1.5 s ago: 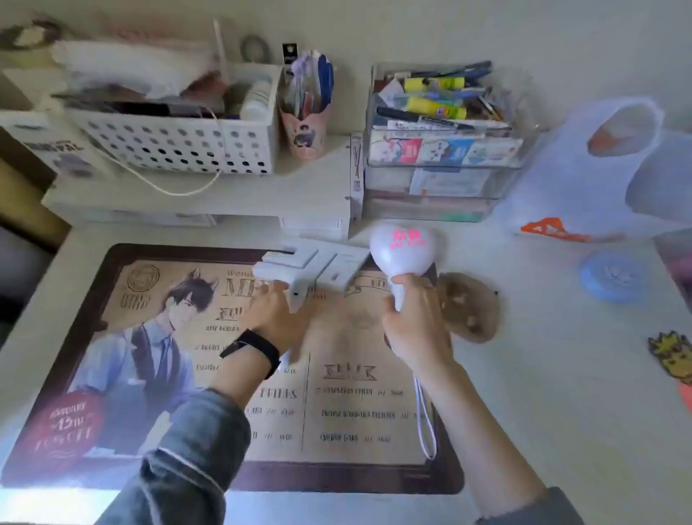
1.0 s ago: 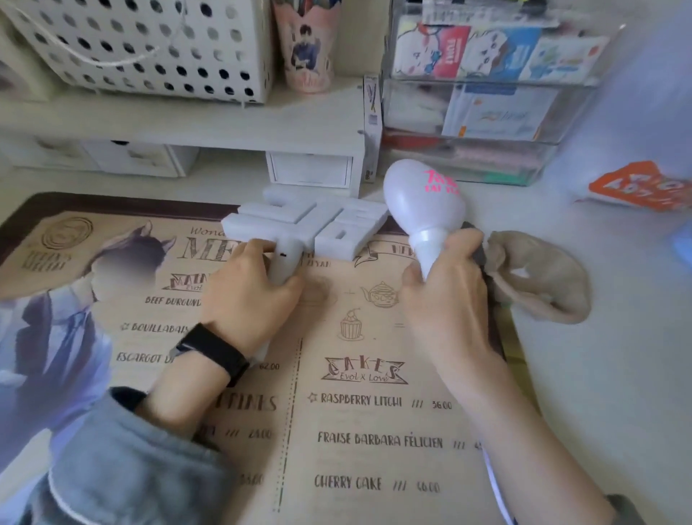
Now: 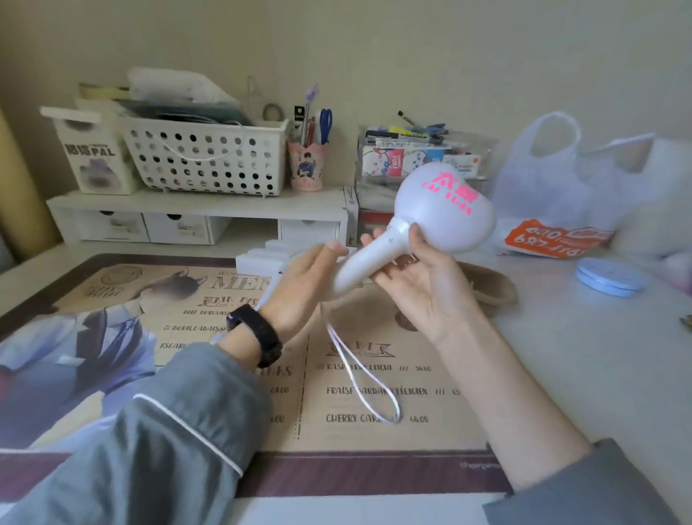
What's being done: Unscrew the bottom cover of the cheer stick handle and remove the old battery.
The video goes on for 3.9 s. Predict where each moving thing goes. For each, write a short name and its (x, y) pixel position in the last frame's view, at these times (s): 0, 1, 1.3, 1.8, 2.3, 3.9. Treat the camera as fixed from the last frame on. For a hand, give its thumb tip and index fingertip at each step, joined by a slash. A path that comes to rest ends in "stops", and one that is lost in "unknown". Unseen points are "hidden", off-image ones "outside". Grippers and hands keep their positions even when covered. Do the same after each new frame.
white heart-shaped cheer stick head with pink lettering: (444, 208) (416, 209) (421, 225) (417, 235) (429, 234) (443, 229)
white cheer stick handle with wrist strap: (359, 266) (359, 301) (375, 312) (349, 319) (367, 314) (370, 299)
white plastic collar ring: (399, 233) (384, 251) (398, 261) (383, 270) (392, 269) (405, 259)
left hand: (338, 242)/(353, 255) (373, 270)/(383, 304) (384, 289)/(403, 314) (376, 271)/(376, 319) (387, 271)/(382, 321) (377, 270)/(404, 309)
right hand: (400, 229)/(382, 229) (381, 244)/(367, 247) (389, 234)/(372, 254) (370, 256)/(358, 265) (379, 253)/(373, 272) (396, 237)/(386, 251)

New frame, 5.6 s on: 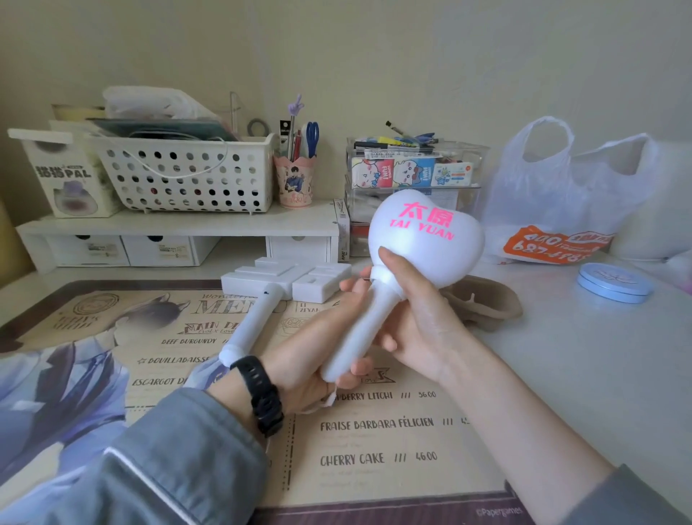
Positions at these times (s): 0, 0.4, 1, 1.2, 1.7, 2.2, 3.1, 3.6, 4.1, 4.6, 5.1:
white heart-shaped cheer stick head with pink lettering: (426, 236) (389, 247) (384, 243) (385, 243) (388, 244) (387, 240) (383, 276) (387, 297) stops
white cheer stick handle with wrist strap: (360, 331) (348, 335) (342, 333) (343, 333) (347, 332) (350, 330) (351, 344) (348, 343) (345, 348) (343, 347) (339, 345)
white plastic collar ring: (387, 281) (364, 300) (360, 299) (360, 301) (366, 301) (370, 301) (355, 316) (355, 334) (353, 337) stops
left hand: (378, 285)/(397, 300) (357, 272)/(379, 302) (356, 274)/(376, 289) (356, 273)/(376, 294) (360, 279)/(380, 309) (364, 275)/(369, 299) (369, 305)/(374, 338) (385, 340)/(377, 353) (382, 346)/(372, 352) stops
right hand: (373, 251)/(360, 274) (347, 270)/(322, 298) (343, 276)/(337, 282) (349, 276)/(338, 282) (356, 272)/(348, 271) (356, 259)/(348, 264) (352, 294)/(387, 256) (350, 313)/(389, 277) (352, 317)/(379, 274) (356, 315)/(378, 272) (360, 311)/(378, 263)

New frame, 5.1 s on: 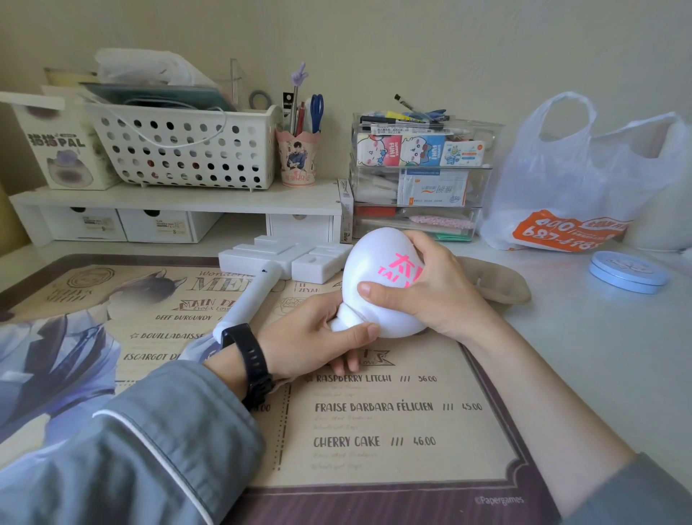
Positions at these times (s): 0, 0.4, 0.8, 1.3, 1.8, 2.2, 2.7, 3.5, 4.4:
white heart-shaped cheer stick head with pink lettering: (387, 278) (387, 279) (388, 275) (382, 245) (386, 241) (390, 234) (414, 206) (422, 201) (380, 241)
white cheer stick handle with wrist strap: (337, 325) (337, 324) (337, 320) (341, 310) (342, 309) (337, 298) (333, 286) (327, 279) (287, 250)
white plastic collar ring: (348, 316) (347, 316) (348, 311) (355, 295) (356, 293) (347, 286) (342, 277) (332, 274) (293, 241)
left hand: (379, 328)/(372, 331) (377, 328)/(371, 336) (378, 319)/(370, 333) (383, 306)/(364, 303) (382, 306)/(367, 300) (372, 292)/(367, 295) (341, 252)/(364, 275) (337, 254)/(372, 288) (286, 219)/(311, 243)
right hand: (360, 290)/(382, 242) (364, 288)/(380, 247) (365, 278)/(378, 240) (345, 267)/(392, 220) (349, 266)/(397, 213) (361, 247)/(390, 211) (417, 207)/(437, 194) (432, 203)/(450, 189) (383, 278)/(372, 243)

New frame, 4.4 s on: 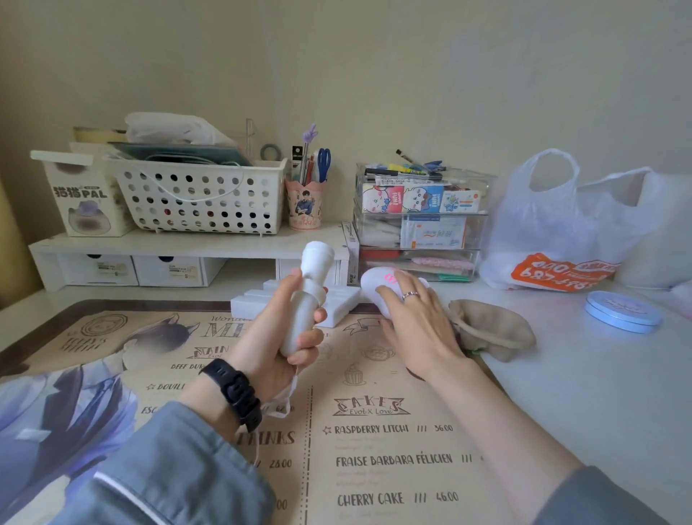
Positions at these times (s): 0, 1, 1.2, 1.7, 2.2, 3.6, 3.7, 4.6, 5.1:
white heart-shaped cheer stick head with pink lettering: (389, 287) (409, 298) (417, 303) stops
white cheer stick handle with wrist strap: (305, 300) (389, 342) (408, 351) (379, 327) (373, 318) (360, 332) (359, 333) (358, 332) (360, 340)
white plastic collar ring: (310, 291) (335, 349) (333, 343) hidden hidden hidden hidden hidden hidden
left hand: (304, 271)/(327, 292) (358, 365)/(334, 330) (355, 349)/(328, 335) (350, 312)/(341, 291) (380, 326)/(386, 313) (364, 318)/(366, 347) (359, 318)/(367, 346) (360, 316)/(359, 350) (370, 315)/(371, 349)

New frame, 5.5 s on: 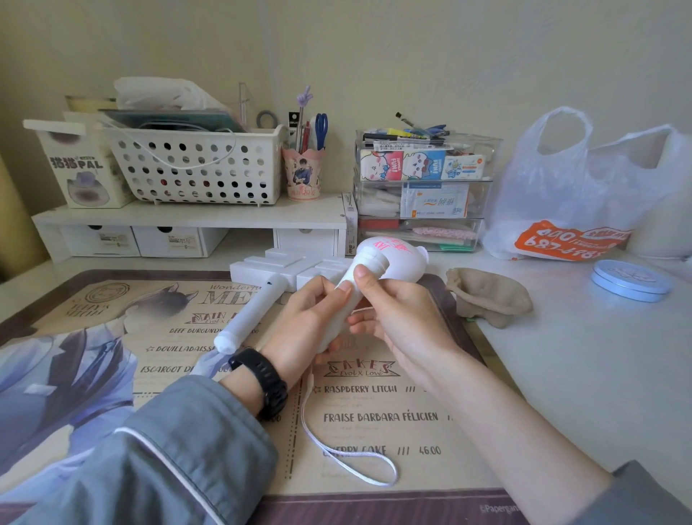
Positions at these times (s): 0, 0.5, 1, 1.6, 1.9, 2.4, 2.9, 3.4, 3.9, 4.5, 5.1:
white cheer stick handle with wrist strap: (345, 302) (344, 302) (348, 299) (350, 299) (345, 302) (367, 290) (360, 282) (359, 281) stops
left hand: (351, 284)/(340, 306) (346, 281)/(348, 294) (354, 283)/(350, 309) (352, 278)/(359, 309) (348, 285)/(353, 307) (363, 290)/(374, 314) (349, 283)/(352, 303) (348, 283)/(357, 301) (345, 282)/(355, 305) (344, 287)/(356, 298) (344, 282)/(359, 294)
right hand: (355, 269)/(341, 292) (354, 267)/(341, 290) (357, 267)/(348, 296) (357, 264)/(350, 299) (355, 269)/(349, 297) (379, 251)/(370, 289) (358, 261)/(353, 296) (363, 258)/(358, 292) (360, 259)/(351, 297) (357, 264)/(348, 295) (357, 259)/(349, 289)

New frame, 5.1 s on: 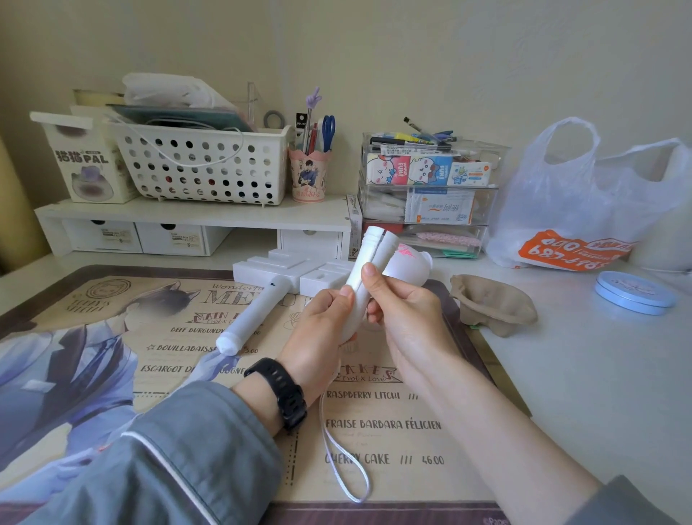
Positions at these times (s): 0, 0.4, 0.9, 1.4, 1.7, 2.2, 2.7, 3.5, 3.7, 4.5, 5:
white cheer stick handle with wrist strap: (361, 283) (362, 278) (295, 268) (302, 272) (340, 286) (340, 290) (324, 285) (339, 290) (341, 287) (347, 286) (347, 286)
small gold battery: hidden hidden (309, 279) (313, 279) (348, 299) (346, 305) (333, 302) hidden hidden (390, 314) (386, 313)
left hand: (349, 286)/(363, 299) (354, 276)/(364, 296) (282, 262)/(316, 267) (295, 258)/(326, 269) (331, 274)/(363, 291) (329, 282)/(361, 293) (317, 280)/(352, 284) (343, 287)/(359, 294) (346, 289)/(359, 292) (353, 298)/(361, 305) (353, 296)/(364, 303)
right hand: (363, 263)/(353, 293) (361, 266)/(354, 287) (384, 271)/(409, 246) (375, 282)/(371, 283) (349, 307)/(347, 277) (348, 325)/(342, 296) (343, 312)/(329, 287) (382, 279)/(361, 263) (397, 285)/(387, 290) (353, 313)/(356, 330) (353, 315)/(356, 333)

